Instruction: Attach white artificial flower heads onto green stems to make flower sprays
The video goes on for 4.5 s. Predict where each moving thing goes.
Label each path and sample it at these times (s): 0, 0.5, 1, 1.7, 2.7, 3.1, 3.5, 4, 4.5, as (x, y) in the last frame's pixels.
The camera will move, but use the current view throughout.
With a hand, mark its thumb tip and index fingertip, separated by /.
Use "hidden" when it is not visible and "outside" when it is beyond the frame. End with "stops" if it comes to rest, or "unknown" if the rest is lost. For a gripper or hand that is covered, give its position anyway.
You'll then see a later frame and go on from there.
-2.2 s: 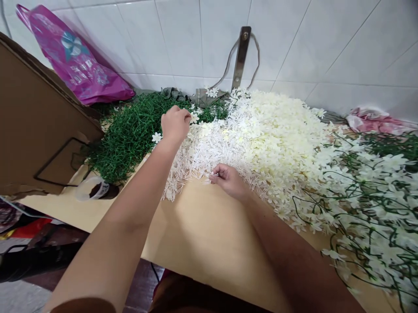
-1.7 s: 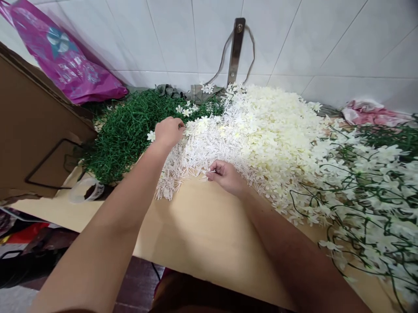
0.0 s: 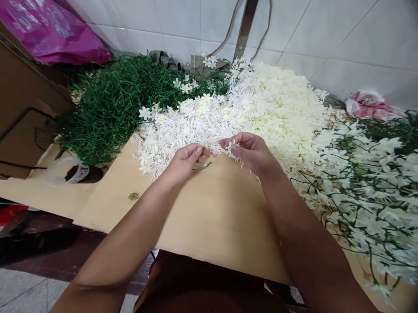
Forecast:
forked green stem: (202, 166) (205, 175) (204, 173) (202, 178) (203, 180) (204, 177) (205, 175) (209, 171) (213, 174)
white artificial flower head: (229, 149) (215, 156) (212, 157) (212, 163) (216, 161) (214, 161) (213, 164) (217, 158) (237, 170)
left hand: (210, 146)/(207, 158) (218, 154)/(207, 170) (216, 154)/(204, 168) (216, 162)/(201, 173) (214, 158)/(212, 170) (216, 161)/(208, 171) (219, 162)/(204, 174) (216, 156)/(213, 163) (212, 155)/(218, 157)
right hand: (228, 148)/(231, 148) (216, 156)/(219, 156) (208, 159)/(217, 160) (207, 167)/(216, 165) (215, 163)/(217, 162) (211, 165)/(217, 162) (208, 171)/(216, 166) (213, 160)/(222, 158) (238, 170)/(242, 173)

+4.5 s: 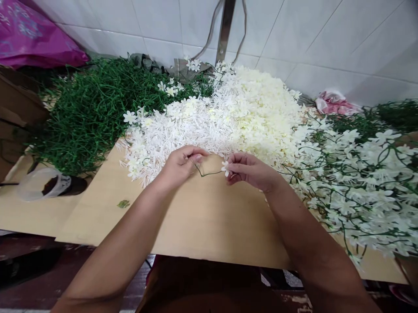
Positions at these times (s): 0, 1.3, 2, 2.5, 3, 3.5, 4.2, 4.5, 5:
forked green stem: (204, 174) (201, 183) stops
white artificial flower head: (226, 168) (218, 172) stops
white artificial flower head: hidden hidden hidden hidden hidden hidden (244, 126) (207, 142) (203, 143)
left hand: (202, 156)/(207, 157) (213, 156)/(211, 150) (204, 150)/(207, 142) (202, 147)/(199, 148) (209, 153)/(207, 157) (209, 154)/(206, 160) (206, 153)/(209, 150) (205, 150)/(204, 147) (193, 146)/(192, 153)
right hand: (227, 167)/(231, 170) (220, 149)/(222, 150) (220, 152)/(222, 154) (224, 147)/(224, 150) (214, 149)/(216, 150) (227, 140)/(228, 142) (239, 123)/(242, 126) (206, 143)/(211, 144) (203, 145)/(208, 145)

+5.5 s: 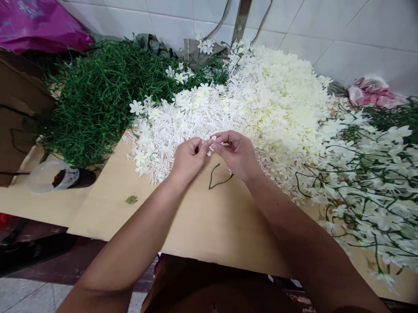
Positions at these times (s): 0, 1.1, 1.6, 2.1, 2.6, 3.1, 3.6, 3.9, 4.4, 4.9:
white artificial flower head: (232, 173) (232, 173) (232, 173) (232, 173) (232, 173) (232, 173) (232, 173) (232, 173) (232, 173) (223, 185)
white artificial flower head: (211, 143) (213, 143) (213, 144) (217, 141) (215, 145) (206, 144) (213, 146) (213, 148) (213, 150) (216, 154)
left hand: (210, 141)/(197, 156) (212, 146)/(215, 142) (214, 149)/(216, 140) (217, 149)/(218, 134) (214, 145)/(210, 147) (207, 142)/(203, 145) (208, 146)/(206, 150) (210, 147)/(206, 150) (213, 149)/(208, 151) (207, 167)/(206, 169)
right hand: (207, 145)/(215, 146) (216, 143)/(217, 145) (217, 143)/(216, 146) (213, 143)/(221, 144) (214, 144)/(220, 143) (219, 139)/(227, 138) (217, 146)/(221, 150) (214, 149)/(215, 141) (210, 151)/(217, 149) (214, 156)/(221, 155)

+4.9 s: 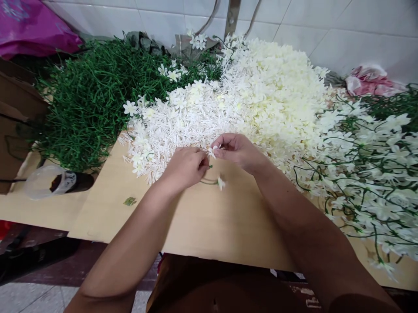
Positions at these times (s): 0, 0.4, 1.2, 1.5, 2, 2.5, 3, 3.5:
forked green stem: (206, 180) (204, 170) (204, 168) (201, 170) (198, 174) (197, 176) (200, 169) (200, 166)
white artificial flower head: (221, 183) (223, 168) (221, 168) (216, 169) (212, 174) (210, 176) (212, 171) (216, 165)
left hand: (204, 165)/(204, 168) (205, 152)/(205, 152) (209, 151)/(207, 151) (208, 152)/(204, 154) (202, 153)/(201, 155) (199, 155)/(199, 158) (208, 148)/(203, 159) (213, 143)/(204, 157)

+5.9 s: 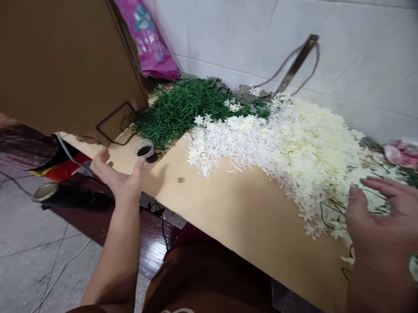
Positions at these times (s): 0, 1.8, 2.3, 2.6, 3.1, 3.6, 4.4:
clear plastic cup of dark drink: (144, 151) hidden hidden hidden (149, 156) (144, 148) (125, 150)

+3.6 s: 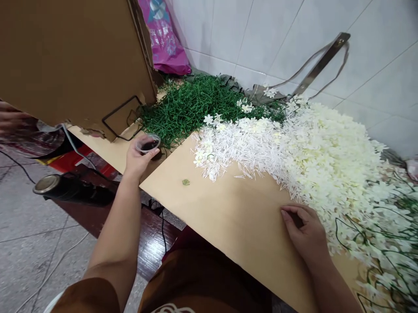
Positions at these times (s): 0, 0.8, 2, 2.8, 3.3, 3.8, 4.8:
clear plastic cup of dark drink: (149, 145) (129, 146) (144, 143) stops
left hand: (162, 150)/(149, 140) (144, 147)/(129, 140) (134, 143)/(137, 139) (274, 187)/(268, 193) (274, 185)/(269, 191) (268, 180)/(266, 184) (282, 171)/(264, 176)
right hand: (283, 211)/(282, 209) (284, 212)/(283, 211) (286, 207)/(282, 206) (239, 118)/(236, 117) (241, 115)/(239, 110) (252, 120)/(253, 108) (268, 204)/(255, 191)

